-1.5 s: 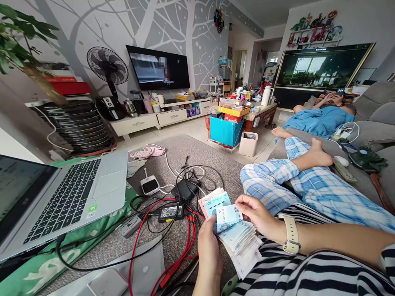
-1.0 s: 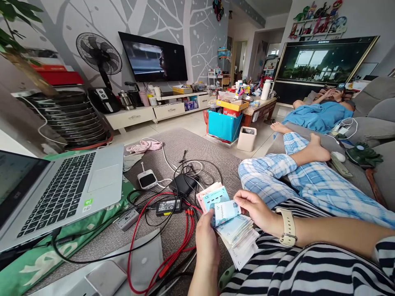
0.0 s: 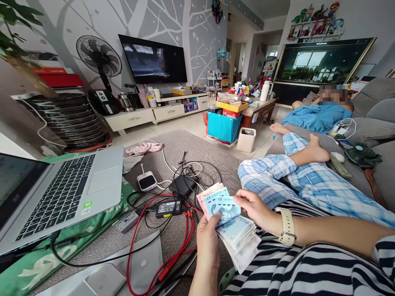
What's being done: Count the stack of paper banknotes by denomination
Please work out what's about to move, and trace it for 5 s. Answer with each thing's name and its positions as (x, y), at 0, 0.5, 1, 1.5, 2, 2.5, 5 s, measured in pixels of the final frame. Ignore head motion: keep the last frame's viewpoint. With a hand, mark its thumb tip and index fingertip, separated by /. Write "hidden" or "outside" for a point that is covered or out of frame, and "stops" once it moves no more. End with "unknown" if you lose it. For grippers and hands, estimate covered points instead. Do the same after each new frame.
right hand: (233, 198)/(237, 206) (234, 197)/(236, 206) (233, 199)/(235, 206) (234, 199)/(236, 208) (233, 200)/(236, 209) (230, 208)/(236, 209) (231, 216)/(230, 197)

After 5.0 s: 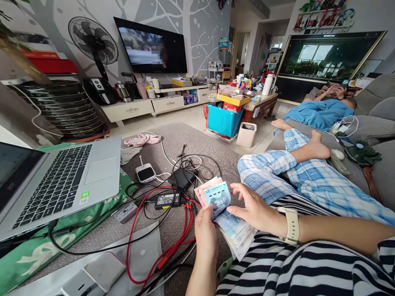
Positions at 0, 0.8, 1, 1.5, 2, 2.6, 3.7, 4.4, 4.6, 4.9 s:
right hand: (230, 210)/(230, 191) (227, 202)/(231, 194) (229, 197)/(237, 200) (230, 195)/(236, 199) (231, 195)/(235, 199) (231, 196)/(233, 199) (230, 203)/(232, 203) (234, 208)/(231, 208) (232, 207)/(231, 208) (222, 201)/(225, 204)

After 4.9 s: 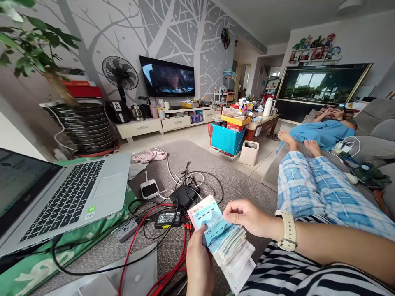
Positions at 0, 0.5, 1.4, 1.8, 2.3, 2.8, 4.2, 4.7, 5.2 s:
stack of paper banknotes: (222, 240) (213, 241) (218, 239) (224, 243) (220, 240) stops
left hand: (207, 226)/(212, 221) (197, 228)/(200, 221) (210, 226)/(207, 220) (211, 223)/(212, 215) (205, 224)/(207, 217) (209, 225)/(212, 218) (215, 227)/(211, 218) (207, 225)/(209, 218) (208, 226)/(211, 220)
right hand: (225, 221)/(227, 224) (219, 220)/(220, 229) (218, 210)/(226, 215) (221, 210)/(227, 211) (223, 213)/(228, 215) (225, 215)/(229, 219) stops

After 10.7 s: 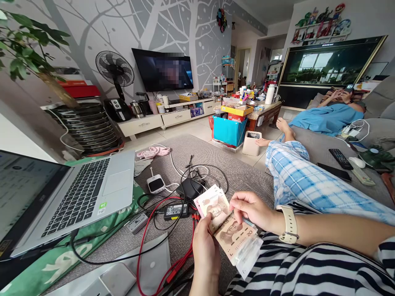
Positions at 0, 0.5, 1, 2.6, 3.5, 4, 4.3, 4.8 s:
right hand: (231, 201)/(232, 212) (229, 199)/(235, 205) (231, 202)/(237, 211) (232, 199)/(234, 210) (229, 201)/(236, 205) stops

